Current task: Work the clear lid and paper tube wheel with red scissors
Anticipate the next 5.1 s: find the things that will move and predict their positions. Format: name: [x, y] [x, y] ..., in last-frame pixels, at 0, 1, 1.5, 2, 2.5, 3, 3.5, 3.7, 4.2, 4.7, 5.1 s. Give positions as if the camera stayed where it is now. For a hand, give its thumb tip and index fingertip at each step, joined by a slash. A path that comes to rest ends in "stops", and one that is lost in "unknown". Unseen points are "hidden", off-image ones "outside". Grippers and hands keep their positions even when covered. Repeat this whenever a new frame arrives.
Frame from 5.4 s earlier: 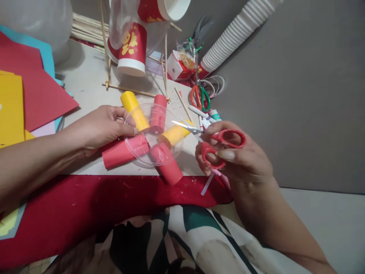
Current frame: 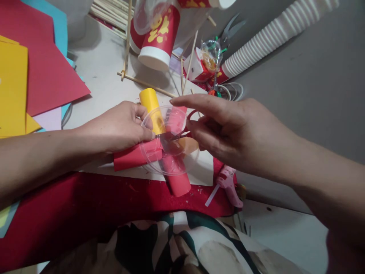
long wooden skewer: hidden [196, 98] [196, 98] [196, 98] [196, 98] [202, 117] [219, 111] [298, 135] hidden [343, 117] [364, 108]
small red scissors: [187, 132] [190, 134] [188, 129] [199, 126] [190, 124] [183, 124] [183, 124] [183, 125] [185, 121] [186, 122] [186, 123]
clear lid and paper tube wheel: hidden [168, 140] [165, 140] [169, 140] [175, 142] [175, 142] [175, 142] [175, 142] [164, 147] stops
right hand: [187, 126]/[168, 111] [186, 141]/[200, 139] [176, 108]/[185, 124] [192, 141]/[185, 130] [200, 146]/[182, 127] [204, 109]/[203, 108] [217, 110]/[210, 99] [268, 112]/[255, 101] [357, 118]/[314, 126] [275, 121]/[256, 130] [253, 117]/[231, 129]

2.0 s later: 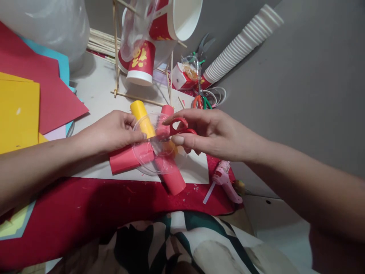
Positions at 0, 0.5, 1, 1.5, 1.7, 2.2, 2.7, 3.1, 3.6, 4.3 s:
long wooden skewer: [182, 104] [182, 104] [191, 121] [204, 114] [259, 130] [316, 106] [271, 114] [278, 107] [253, 109] [232, 111]
small red scissors: [176, 130] [170, 129] [166, 129] [166, 129] [166, 130] [166, 127] [167, 128] [168, 129] [170, 136] [162, 113]
clear lid and paper tube wheel: [159, 144] [161, 145] [161, 145] [161, 145] [161, 145] [153, 150] [154, 152] [156, 150] [156, 152] [151, 147]
left hand: [149, 139]/[142, 138] [171, 146]/[176, 113] [167, 142]/[173, 131] [164, 140]/[169, 129] [162, 142]/[168, 137] [174, 143]/[169, 137] [172, 143]/[169, 138] [172, 143]/[175, 137] [174, 144]/[174, 144] [173, 126]/[165, 117]
right hand: [169, 143]/[166, 134] [174, 146]/[162, 132] [191, 114]/[191, 113] [201, 114]/[195, 105] [232, 113]/[222, 106] [269, 115]/[249, 123] [229, 121]/[222, 129] [209, 120]/[201, 130] [175, 133]/[177, 143] [173, 137]/[167, 141]

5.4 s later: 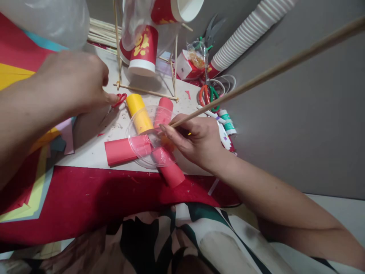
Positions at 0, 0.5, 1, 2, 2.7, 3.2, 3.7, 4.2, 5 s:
long wooden skewer: [259, 79] [255, 71] [249, 68] [240, 91] [256, 85] [257, 49] [291, 97] [209, 157] [201, 179]
clear lid and paper tube wheel: [153, 137] [155, 137] [155, 137] hidden [156, 137] [157, 137] [160, 136] [164, 138] [170, 153]
left hand: [119, 101]/[103, 95] [142, 125]/[143, 103] [142, 129]/[145, 101] unknown
right hand: [162, 128]/[167, 136] [160, 129]/[164, 137] [157, 130]/[164, 138] [159, 128]/[167, 140] [160, 133]/[163, 141] [158, 128]/[165, 137] [194, 117]/[191, 127] [214, 144]/[202, 121] [177, 141]/[178, 122]

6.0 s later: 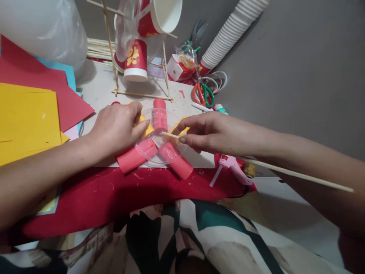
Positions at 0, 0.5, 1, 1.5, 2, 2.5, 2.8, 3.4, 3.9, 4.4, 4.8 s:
long wooden skewer: [257, 162] [251, 154] [254, 159] [250, 144] [248, 126] [266, 136] [236, 135] [280, 173] [277, 73] [243, 100] [234, 107]
clear lid and paper tube wheel: [158, 138] [159, 138] [159, 138] [157, 137] [158, 136] [162, 135] [167, 121] [167, 138] [171, 138] [165, 135] [165, 137]
left hand: [147, 124]/[134, 126] [160, 128]/[162, 130] [154, 123]/[147, 136] [141, 120]/[139, 119] [140, 127]/[134, 111] [152, 131]/[139, 106] [152, 119]/[137, 82] [157, 134]/[140, 107] [169, 160]/[171, 155] [170, 164]/[178, 149] [168, 165]/[177, 150]
right hand: [178, 144]/[173, 144] [180, 143]/[180, 141] [179, 139]/[176, 143] [180, 138]/[179, 145] [172, 138]/[177, 138] [184, 120]/[188, 125] [196, 105]/[210, 105] [214, 123]/[206, 117] [211, 105]/[200, 121] [188, 121]/[190, 127] [183, 126]/[184, 132]

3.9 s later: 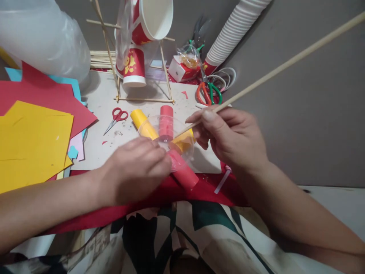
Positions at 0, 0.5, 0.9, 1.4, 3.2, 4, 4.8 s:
long wooden skewer: [268, 76] [237, 104] [228, 111] [218, 99] [201, 127] [189, 108] [189, 108]
small red scissors: [115, 120] [115, 120] [115, 120] [115, 120] [121, 108] [161, 125] [193, 145]
left hand: [163, 166]/[166, 160] [166, 169]/[175, 153] [165, 170]/[174, 154] [167, 171]/[173, 157] [128, 108]/[115, 113] [158, 109]/[151, 126] [148, 132]/[151, 110]
right hand: [200, 112]/[193, 127] [182, 127]/[185, 132] [178, 131]/[179, 138] [169, 135]/[171, 140] [202, 114]/[192, 109] [176, 130]/[182, 131] [195, 155]/[224, 159]

